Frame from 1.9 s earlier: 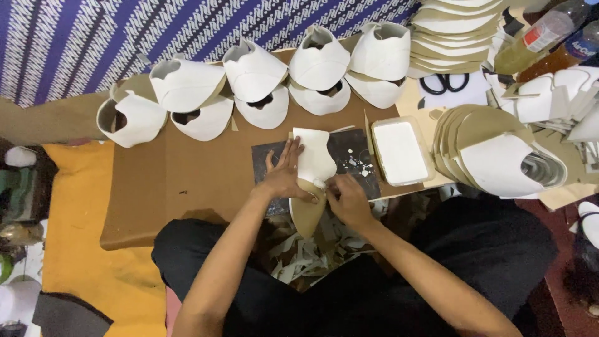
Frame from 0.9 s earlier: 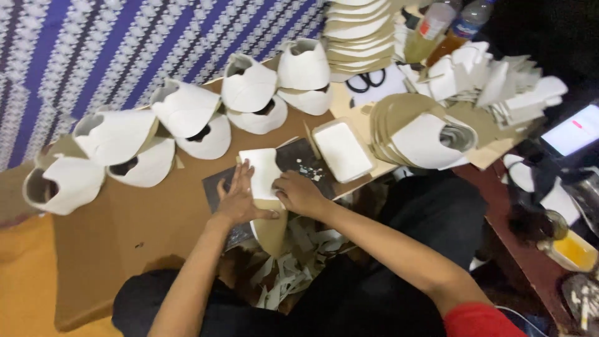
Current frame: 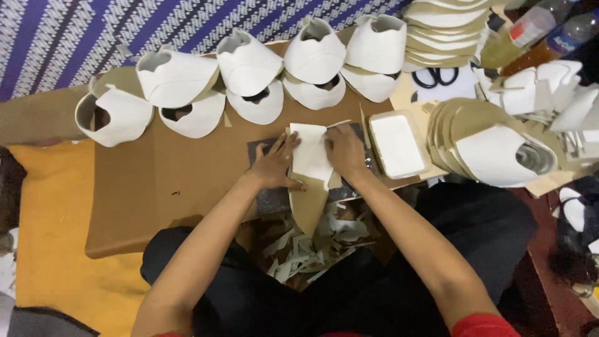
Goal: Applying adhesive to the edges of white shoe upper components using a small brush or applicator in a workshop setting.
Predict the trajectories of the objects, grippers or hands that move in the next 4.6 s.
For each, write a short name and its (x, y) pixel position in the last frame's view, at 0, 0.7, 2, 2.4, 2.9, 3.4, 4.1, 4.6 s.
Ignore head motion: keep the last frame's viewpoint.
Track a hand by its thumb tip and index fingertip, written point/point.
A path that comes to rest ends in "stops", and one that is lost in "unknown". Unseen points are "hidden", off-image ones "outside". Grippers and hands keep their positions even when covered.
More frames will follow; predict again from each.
small glue sponge applicator: (327, 138) (399, 137) stops
right hand: (326, 141)/(325, 136) (405, 139)/(405, 135) (400, 139)/(402, 137) (401, 142)/(404, 139) stops

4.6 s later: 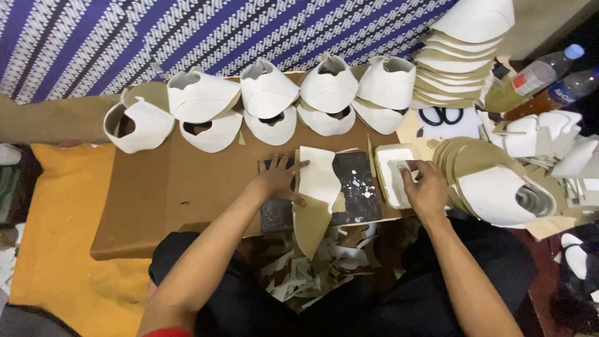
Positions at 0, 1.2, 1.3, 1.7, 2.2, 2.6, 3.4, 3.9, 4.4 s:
small glue sponge applicator: (401, 167) (363, 158) (336, 166) (306, 169) (304, 187) (313, 186) (331, 184) (330, 188) (327, 201)
left hand: (309, 207)/(309, 161) (308, 208)/(306, 158) (307, 207)/(306, 159) (305, 208)/(305, 157) (304, 205)/(304, 155) (305, 202)/(307, 157) stops
right hand: (404, 171)/(409, 168) (370, 162)/(372, 153) (342, 169)/(337, 161) (308, 170)/(307, 167) (308, 182)/(304, 188) (309, 183)/(311, 189) (331, 191)/(330, 181) (333, 190)/(334, 186) (328, 205)/(330, 201)

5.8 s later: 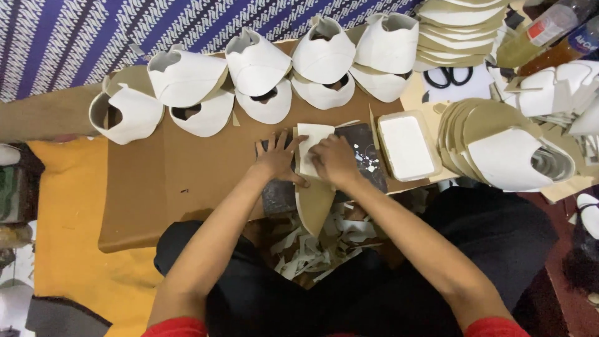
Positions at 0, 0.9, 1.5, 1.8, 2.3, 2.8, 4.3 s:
small glue sponge applicator: (311, 154) (332, 120) (327, 118) (324, 115) (326, 134) (326, 168) (332, 157)
right hand: (313, 158)/(312, 154) (335, 123)/(337, 121) (331, 117)/(330, 116) (327, 119)/(326, 119) (334, 135)/(325, 138) (329, 170)/(324, 166) (336, 160)/(335, 156)

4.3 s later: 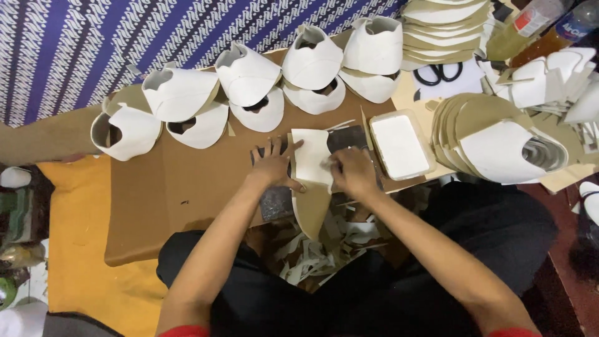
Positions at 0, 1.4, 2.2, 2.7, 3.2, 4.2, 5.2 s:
white and tan shoe upper: (312, 177) (310, 178) (306, 144) (309, 155) (306, 159) (298, 170) (297, 157)
small glue sponge applicator: (329, 163) (329, 155) (342, 125) (349, 142) (372, 127) (329, 156) (324, 153)
left hand: (306, 190)/(301, 140) (299, 135)/(281, 136) (299, 149)/(294, 149) (316, 165)/(299, 147) (305, 168)/(285, 149) (272, 213)/(266, 214) (275, 169)/(278, 160)
right hand: (333, 165)/(333, 161) (336, 156)/(336, 152) (342, 129)/(345, 122) (355, 149)/(360, 139) (379, 133)/(382, 125) (337, 157)/(334, 155) (328, 151)/(322, 150)

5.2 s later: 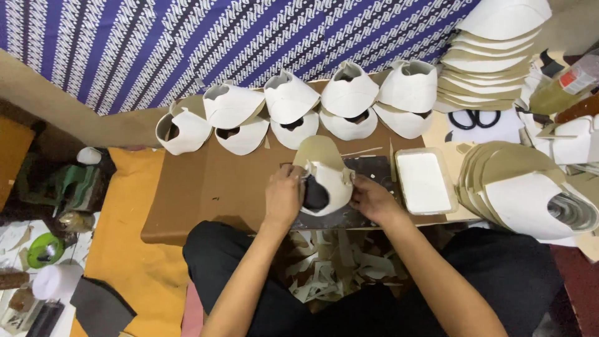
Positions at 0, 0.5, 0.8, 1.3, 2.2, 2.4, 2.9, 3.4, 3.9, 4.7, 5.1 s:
white and tan shoe upper: (323, 177) (320, 174) (241, 146) (164, 106) (189, 121) (176, 120) stops
small glue sponge applicator: (348, 176) (346, 171) (354, 167) (350, 167) (347, 171) (346, 180) (361, 171) (379, 161) (369, 167) (353, 176) (341, 186)
white and tan shoe upper: (533, 198) (533, 198) (533, 198) (533, 198) (533, 198) (533, 198) (533, 198) (555, 184) (591, 109) (321, 185) (312, 183)
left hand: (299, 182)/(303, 174) (314, 198)/(317, 184) (218, 141)/(216, 114) (163, 109)/(162, 95) (167, 112)/(162, 98) (242, 124)/(245, 122) (472, 166)/(474, 153) (585, 223)/(593, 219) (562, 99)/outside (296, 176)/(285, 186) (303, 168)/(308, 172)
right hand: (352, 174)/(348, 174) (352, 174)/(349, 173) (359, 166)/(360, 169) (358, 169)/(348, 165) (355, 175)/(349, 172) (355, 182)/(355, 173) (364, 175)/(365, 168) (380, 168)/(381, 157) (393, 165)/(395, 156) (351, 176)/(351, 168) (342, 186)/(339, 181)

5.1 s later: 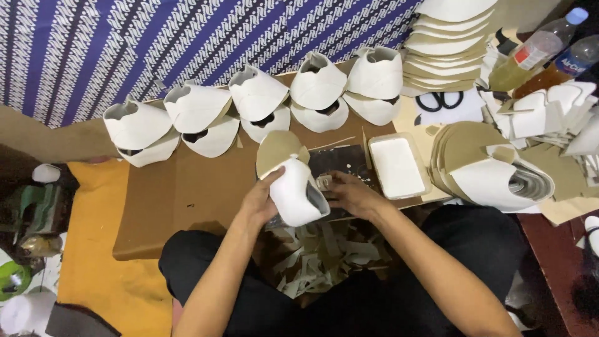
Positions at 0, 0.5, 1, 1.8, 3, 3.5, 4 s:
small glue sponge applicator: (324, 183) (328, 180) (330, 191) (352, 173) (399, 149) (399, 154) (406, 185)
white and tan shoe upper: (293, 182) (297, 184) (300, 187) (310, 185) (318, 179) stops
left hand: (283, 167)/(288, 170) (289, 173)/(293, 175) (295, 181)/(301, 178) (307, 179)/(280, 165) (334, 197)/(329, 169) (333, 193)/(332, 169) (327, 181)/(315, 162)
right hand: (325, 183)/(321, 178) (328, 181)/(325, 173) (327, 191)/(329, 185) (352, 172)/(357, 165) (405, 155)/(401, 140) (403, 158)/(402, 151) (412, 192)/(416, 185)

